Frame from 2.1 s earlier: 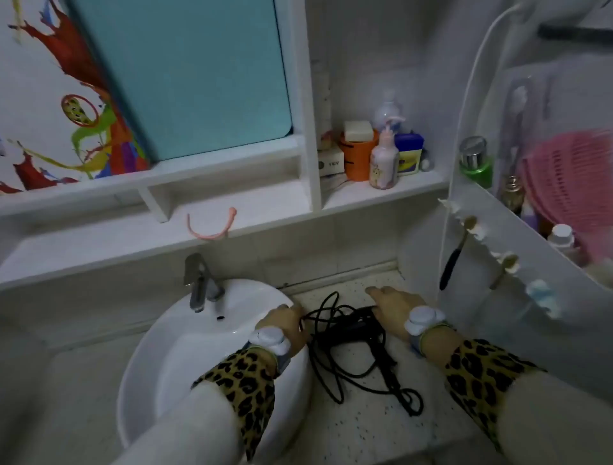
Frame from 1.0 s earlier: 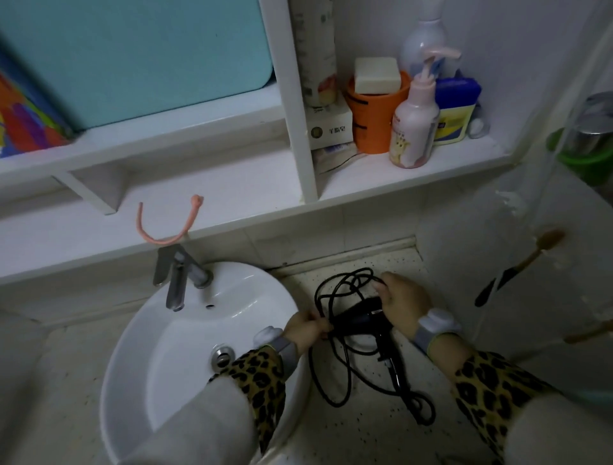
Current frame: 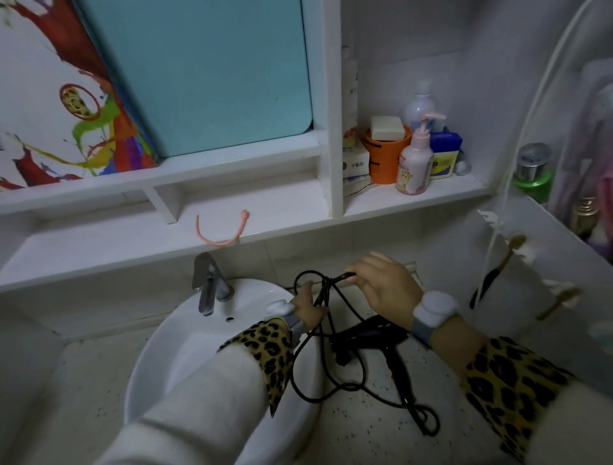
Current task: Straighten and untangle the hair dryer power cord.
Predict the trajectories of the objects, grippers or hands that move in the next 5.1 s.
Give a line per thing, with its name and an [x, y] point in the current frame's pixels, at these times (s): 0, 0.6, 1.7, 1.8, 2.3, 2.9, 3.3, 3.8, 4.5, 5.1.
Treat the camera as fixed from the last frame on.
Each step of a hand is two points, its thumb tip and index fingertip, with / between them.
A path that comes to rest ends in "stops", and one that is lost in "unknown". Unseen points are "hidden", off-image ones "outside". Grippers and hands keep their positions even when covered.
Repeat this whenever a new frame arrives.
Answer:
black power cord with plug: [326, 326] [305, 317] [320, 318] [320, 318] [318, 329] [323, 331] [347, 284] [337, 294] [318, 325] [342, 328]
left hand: [323, 306]/[311, 284] [296, 284]/[311, 285] [341, 291]/[340, 281] [340, 291]/[330, 276] [339, 291]/[332, 295] [321, 306]/[337, 292] [273, 266]/[267, 256] [304, 290]/[310, 285] [310, 291]/[334, 282] [368, 330]/[353, 290]
right hand: [351, 274]/[347, 275] [347, 340]/[357, 337] [319, 273]/[320, 270] [320, 271]/[319, 267] [332, 266]/[322, 268] [304, 274]/[310, 287] [359, 245]/[355, 255] [332, 255]/[328, 262] [326, 285]/[327, 282] [364, 206]/[361, 233]

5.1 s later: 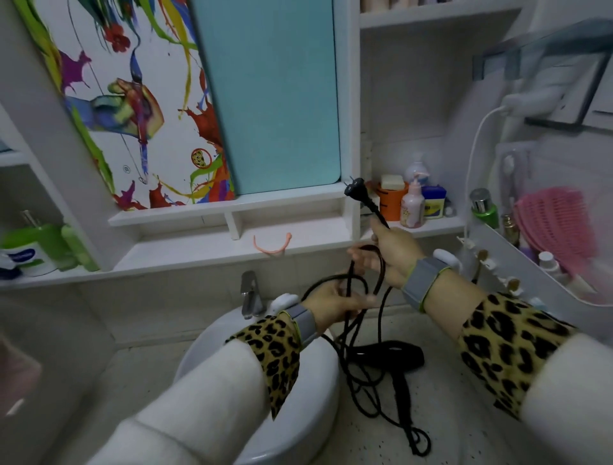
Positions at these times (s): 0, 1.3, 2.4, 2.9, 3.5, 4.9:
black power cord with plug: [356, 312] [336, 308] [341, 304] [335, 304] [340, 295] [339, 274]
left hand: [374, 299]/[365, 279] [279, 248]/[312, 249] [335, 263]/[345, 265] [324, 254]/[332, 260] [326, 248]/[332, 257] [282, 267]/[269, 264]
right hand: [371, 217]/[369, 233] [351, 271]/[352, 279] [359, 273]/[367, 301] [336, 269]/[347, 293] [342, 279]/[339, 289] [374, 267]/[367, 274]

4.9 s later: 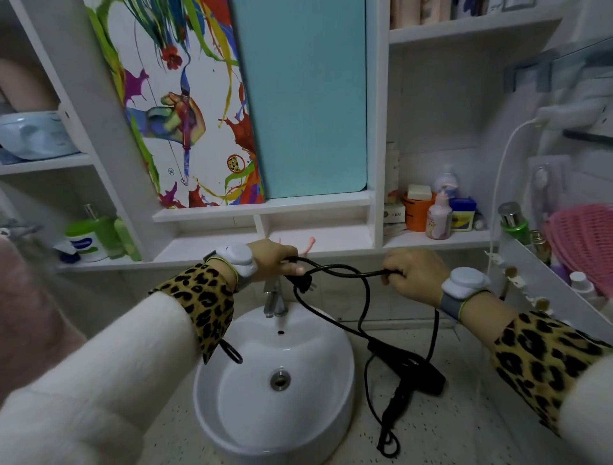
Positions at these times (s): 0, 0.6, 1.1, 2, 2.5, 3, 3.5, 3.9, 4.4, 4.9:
black power cord with plug: [356, 280] [348, 288] [338, 280] [359, 325] [376, 323] [388, 327] [382, 283] [380, 291] [385, 311] [361, 308]
left hand: [302, 270]/[290, 266] [295, 274]/[311, 265] [329, 284]/[338, 289] [360, 259]/[378, 259] [349, 257]/[368, 276] [386, 266]/[387, 281] [295, 278]/[296, 284] [287, 281]/[293, 282] [307, 322]/[324, 276] [331, 280]/[326, 299]
right hand: [392, 276]/[385, 283] [377, 262]/[365, 266] [352, 237]/[364, 251] [354, 298]/[356, 251] [372, 270]/[364, 259] [381, 263]/[377, 262] [445, 212]/[442, 219] [442, 190]/[432, 192] [413, 205]/[408, 205] [418, 218]/[413, 225]

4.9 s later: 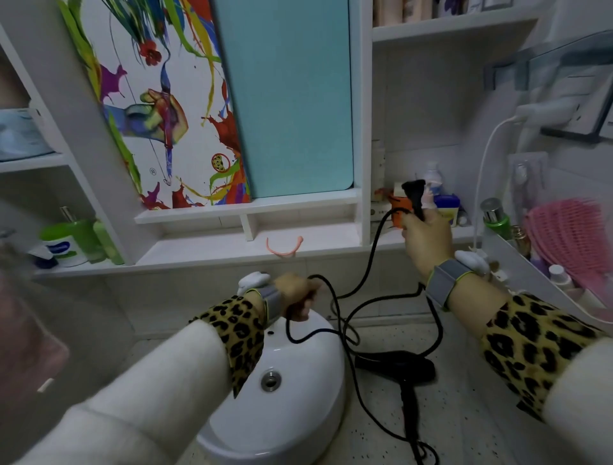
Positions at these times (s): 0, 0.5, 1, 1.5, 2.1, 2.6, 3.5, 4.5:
black power cord with plug: [350, 307] [358, 327] [359, 320] [368, 303] [321, 245] [363, 316] [363, 278] [370, 290]
left hand: [320, 280]/[315, 299] [318, 258]/[320, 258] [333, 271]/[339, 264] [352, 277]/[342, 287] [296, 254]/[302, 265] [354, 254]/[349, 260] [293, 233]/[300, 242] [312, 265]/[317, 269]
right hand: [405, 217]/[399, 224] [332, 272]/[339, 267] [355, 285]/[357, 277] [371, 275]/[374, 270] [391, 256]/[396, 247] [360, 269]/[362, 268] [392, 252]/[396, 271] [405, 254]/[415, 281]

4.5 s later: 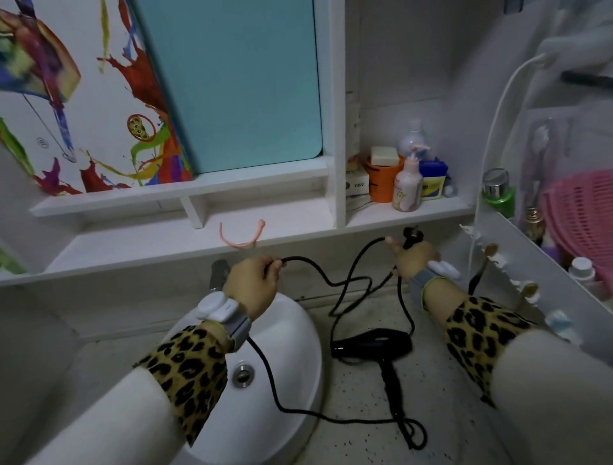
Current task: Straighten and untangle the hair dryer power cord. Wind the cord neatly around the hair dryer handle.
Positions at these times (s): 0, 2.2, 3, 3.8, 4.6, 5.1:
black hair dryer: [379, 345] [402, 331] [308, 271] [209, 268] [233, 298] [232, 226]
black power cord with plug: [350, 285] [352, 300] [391, 338] [316, 384] [304, 364] [282, 370]
left hand: [277, 260]/[283, 263] [313, 314]/[321, 304] [344, 303]/[333, 308] [223, 318]/[216, 302] [215, 359]/[208, 359] [244, 283]/[240, 269]
right hand: [387, 234]/[398, 264] [385, 355]/[385, 358] [309, 348]/[316, 317] [263, 341]/[292, 334] [230, 243]/[224, 247] [256, 289]/[256, 282]

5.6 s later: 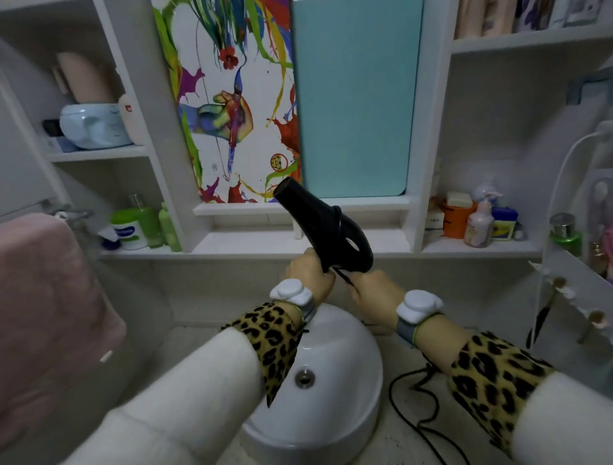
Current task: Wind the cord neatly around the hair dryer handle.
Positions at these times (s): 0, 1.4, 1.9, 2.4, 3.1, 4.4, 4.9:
black hair dryer: [330, 236] [359, 241] [353, 224] [356, 231] [356, 285] hidden [363, 213]
black power cord with plug: [417, 398] hidden [427, 375] [432, 371] [438, 341] hidden [397, 338]
left hand: [324, 270]/[316, 262] [355, 282]/[348, 291] [355, 257]/[345, 247] [326, 259]/[327, 254] [323, 309]/[328, 306] unknown

